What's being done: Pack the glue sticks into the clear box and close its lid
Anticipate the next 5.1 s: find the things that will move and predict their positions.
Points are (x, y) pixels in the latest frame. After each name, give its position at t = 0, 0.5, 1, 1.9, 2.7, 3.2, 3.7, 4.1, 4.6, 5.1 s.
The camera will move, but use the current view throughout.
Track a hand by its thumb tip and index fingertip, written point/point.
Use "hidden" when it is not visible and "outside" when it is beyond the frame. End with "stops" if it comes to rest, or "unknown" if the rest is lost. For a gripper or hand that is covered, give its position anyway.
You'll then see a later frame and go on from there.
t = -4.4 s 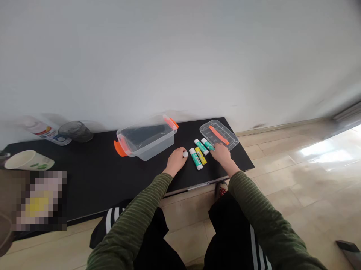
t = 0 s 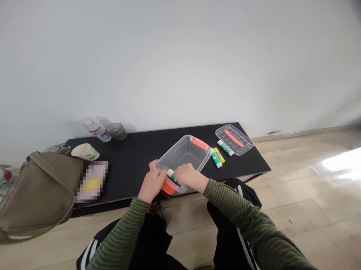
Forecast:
green and white glue stick: (216, 158) (216, 158) (215, 159) (181, 155) (182, 172) stops
green and white glue stick: (226, 148) (226, 148) (226, 148) (226, 148) (226, 148) (226, 148) (222, 146) (194, 145) (186, 164) (187, 167)
right hand: (181, 184)/(177, 181) (219, 146)/(217, 146) (213, 159)/(216, 158) (183, 163)/(187, 161) (189, 173)/(187, 173) (226, 143)/(225, 141) (225, 149)/(228, 150) (200, 151)/(200, 148) (192, 166)/(191, 163) (194, 149)/(191, 148)

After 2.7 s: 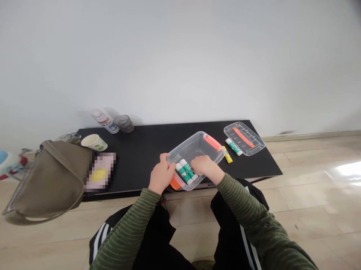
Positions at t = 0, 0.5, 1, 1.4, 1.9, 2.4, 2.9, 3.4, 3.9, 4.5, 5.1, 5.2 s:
clear plastic box with orange latches: (195, 159) (193, 159) (194, 159) (191, 160) (194, 159) (192, 159) (195, 159) (203, 161) (208, 163) (208, 163) (204, 158) (204, 158)
clear lid with orange handle: (244, 138) (244, 138) (244, 138) (244, 138) (244, 138) (244, 138) (244, 138) (244, 138) (244, 138) (246, 137) (243, 130) (245, 132)
green and white glue stick: (183, 173) (183, 173) (184, 173) (184, 173) (184, 173) (184, 174) (185, 173) (188, 172) (194, 171) (193, 170) (190, 165) (190, 165)
green and white glue stick: (188, 170) (189, 169) (189, 169) (189, 170) (189, 170) (189, 170) (190, 169) (194, 169) (203, 169) (200, 168) (197, 164) (197, 164)
green and white glue stick: (234, 147) (234, 147) (231, 145) (203, 143) (193, 161) (193, 165) (195, 165) (200, 167) (209, 168) (206, 167) (202, 163) (203, 163)
yellow glue stick: (227, 154) (227, 154) (227, 154) (227, 154) (227, 154) (227, 154) (227, 157) (230, 135) (216, 167) (212, 166) (220, 161) (221, 160)
left hand: (172, 164)/(168, 157) (172, 163)/(168, 157) (172, 163)/(169, 157) (172, 163)/(169, 157) (172, 163)/(169, 157) (172, 163)/(169, 156) (172, 163)/(170, 155) (179, 159)/(181, 151) (185, 157)/(188, 149) (184, 155)/(183, 148) (181, 149)/(180, 149) (181, 149)/(180, 151)
right hand: (195, 170)/(193, 170) (236, 142)/(234, 139) (233, 147)/(236, 149) (208, 149)/(208, 146) (198, 164)/(197, 160) (202, 146)/(198, 145) (224, 154)/(227, 152) (228, 142)/(228, 138) (210, 163)/(212, 157) (240, 142)/(237, 140) (252, 138)/(250, 137) (260, 134)/(258, 133)

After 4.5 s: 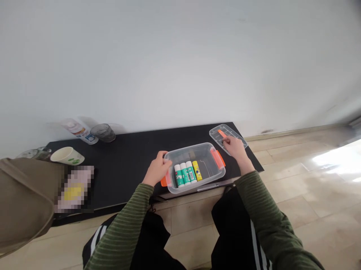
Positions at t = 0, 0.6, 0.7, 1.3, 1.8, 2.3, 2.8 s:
clear lid with orange handle: (227, 139) (224, 132) (226, 135) (201, 151) (190, 158) stops
yellow glue stick: (197, 170) (204, 164) (204, 164) (204, 163) (204, 164) stops
left hand: (168, 162)/(168, 155) (166, 156)/(164, 156) (165, 155)/(165, 158) (164, 157)/(166, 157) (166, 161)/(167, 156) (168, 163)/(159, 153) (171, 164)/(171, 162)
right hand: (223, 144)/(220, 142) (233, 140)/(232, 138) (239, 136)/(238, 134) (221, 129)/(219, 135) (205, 134)/(204, 141) (207, 136)/(206, 142) (211, 157)/(213, 157)

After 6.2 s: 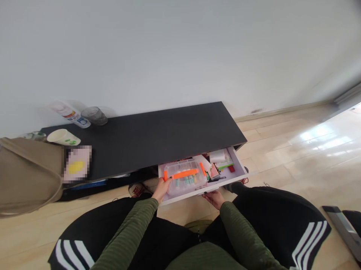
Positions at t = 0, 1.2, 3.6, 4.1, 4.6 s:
clear plastic box with orange latches: (184, 178) hidden (183, 177) (197, 174) (207, 147)
clear lid with orange handle: (184, 174) hidden (182, 174) (197, 172) (205, 141)
yellow glue stick: (195, 178) hidden (197, 178) (202, 167) (211, 150)
white drawer with metal handle: (210, 190) (198, 160) (207, 190) (208, 191) (203, 175)
left hand: (174, 177)/(171, 180) (175, 183)/(180, 184) (89, 196)/(92, 198) (182, 202)/(184, 206) (180, 179)/(182, 184)
right hand: (204, 194)/(207, 191) (192, 165)/(196, 166) (199, 170)/(200, 170) (208, 169)/(210, 166) (227, 139)/(228, 136)

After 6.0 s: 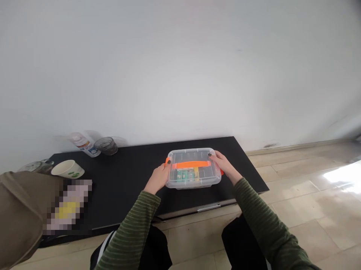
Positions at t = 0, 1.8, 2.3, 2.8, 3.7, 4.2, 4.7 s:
clear plastic box with orange latches: (193, 170) (172, 163) (171, 165) (170, 166) (163, 164) stops
clear lid with orange handle: (193, 164) (226, 154) stops
green and white glue stick: (179, 175) (162, 171) (158, 176) (159, 175) stops
green and white glue stick: (185, 175) (173, 166) (170, 171) (170, 172) (190, 177) (205, 179) (202, 176)
green and white glue stick: (191, 174) (181, 162) (178, 164) (174, 166) (186, 169) (202, 170) (202, 168)
yellow glue stick: (196, 173) (186, 160) (183, 161) (179, 163) (179, 159) stops
left hand: (169, 162)/(171, 170) (144, 171)/(143, 167) (171, 185)/(167, 188) (172, 188)/(170, 190) (174, 177)/(174, 173) (197, 173)/(196, 173) unknown
right hand: (210, 156)/(208, 153) (239, 173)/(231, 170) unknown

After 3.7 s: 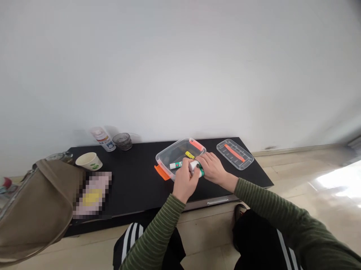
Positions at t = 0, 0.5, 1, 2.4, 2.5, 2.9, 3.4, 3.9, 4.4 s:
green and white glue stick: (176, 165) (176, 165) (176, 165) (177, 168) (178, 168) (179, 150) (215, 184) (219, 179) (233, 159)
green and white glue stick: (200, 173) (213, 175) (209, 173) (216, 168) stops
green and white glue stick: (196, 165) (210, 167) (210, 165) (220, 165) stops
yellow glue stick: (190, 155) (190, 155) (190, 155) (189, 161) (183, 158) (182, 144) (212, 178) (214, 174) (208, 175)
left hand: (196, 167)/(195, 164) (213, 165)/(211, 166) unknown
right hand: (199, 164)/(194, 159) (216, 167)/(213, 163) (220, 164)/(215, 159) (184, 170)/(187, 163) (181, 172)/(184, 164) (188, 155)/(181, 145) (216, 189)/(206, 169) (221, 185)/(214, 166) (229, 166)/(232, 154)

